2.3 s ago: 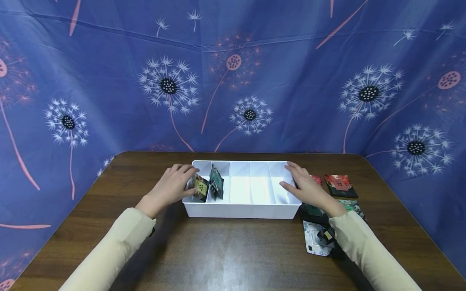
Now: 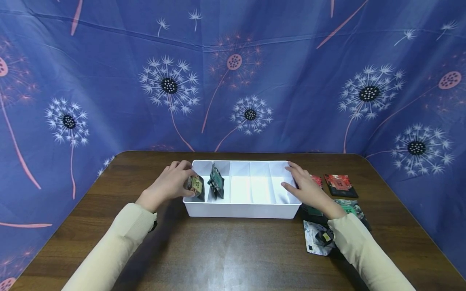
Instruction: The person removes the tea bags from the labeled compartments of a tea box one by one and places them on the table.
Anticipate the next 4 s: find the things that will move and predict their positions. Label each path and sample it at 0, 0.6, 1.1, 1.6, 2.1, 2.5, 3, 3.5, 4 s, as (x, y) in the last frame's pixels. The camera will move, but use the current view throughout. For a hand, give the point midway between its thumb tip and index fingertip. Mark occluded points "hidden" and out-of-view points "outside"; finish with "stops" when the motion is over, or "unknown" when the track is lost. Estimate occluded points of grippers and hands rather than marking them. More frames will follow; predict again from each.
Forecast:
yellow-label tea bag: (197, 188) (197, 187) (197, 187) (197, 186) (199, 180) (199, 173) (193, 163) (181, 157) (174, 165)
left hand: (199, 187) (199, 186) (197, 181) (197, 179) (198, 173) (200, 166) (194, 154) (180, 146) (173, 156)

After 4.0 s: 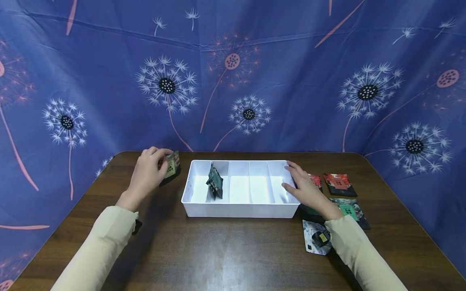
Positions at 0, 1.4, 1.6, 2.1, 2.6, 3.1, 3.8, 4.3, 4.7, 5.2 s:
yellow-label tea bag: (172, 165) (175, 187) (174, 186) (174, 188) (169, 190) stops
left hand: (171, 157) (173, 175) (173, 176) (173, 176) (174, 168) (187, 167) (204, 172) (212, 177) (215, 180) (217, 180)

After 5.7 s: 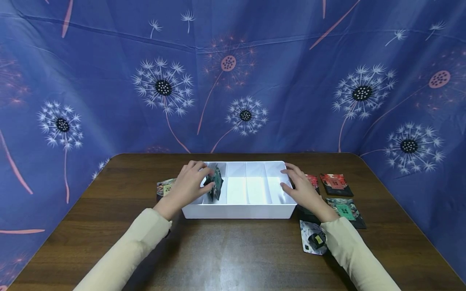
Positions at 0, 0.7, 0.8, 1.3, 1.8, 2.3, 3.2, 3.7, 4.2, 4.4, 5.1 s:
green-label tea bag: (216, 183) (217, 183) (217, 183) (217, 182) (214, 175) (212, 166) (171, 161) (155, 171) (142, 181) (139, 185) (142, 187)
left hand: (217, 181) (219, 179) (218, 179) (216, 174) (212, 167) (205, 157) (161, 151) (145, 161) (132, 169) (129, 172) (132, 178)

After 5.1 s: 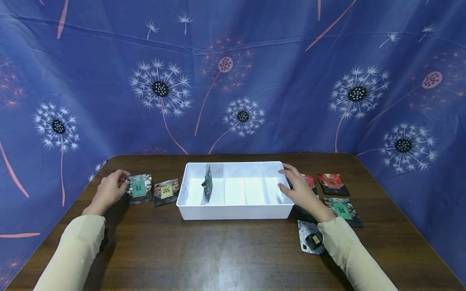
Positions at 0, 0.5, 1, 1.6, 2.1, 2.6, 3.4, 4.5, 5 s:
left hand: (129, 180) (131, 182) (133, 180) (153, 171) (173, 170) (188, 174) (207, 182) (210, 181) (211, 180)

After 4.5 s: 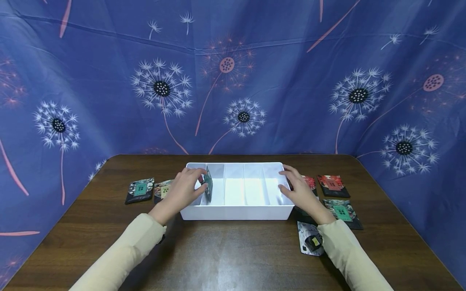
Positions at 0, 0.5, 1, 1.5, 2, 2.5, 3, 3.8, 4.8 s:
green-label tea bag: (208, 184) (208, 184) (211, 182) (215, 180) (215, 173) (212, 163) (192, 160) (158, 180) hidden
left hand: (211, 181) (211, 180) (213, 181) (215, 179) (214, 172) (208, 162) (187, 156) (153, 170) unknown

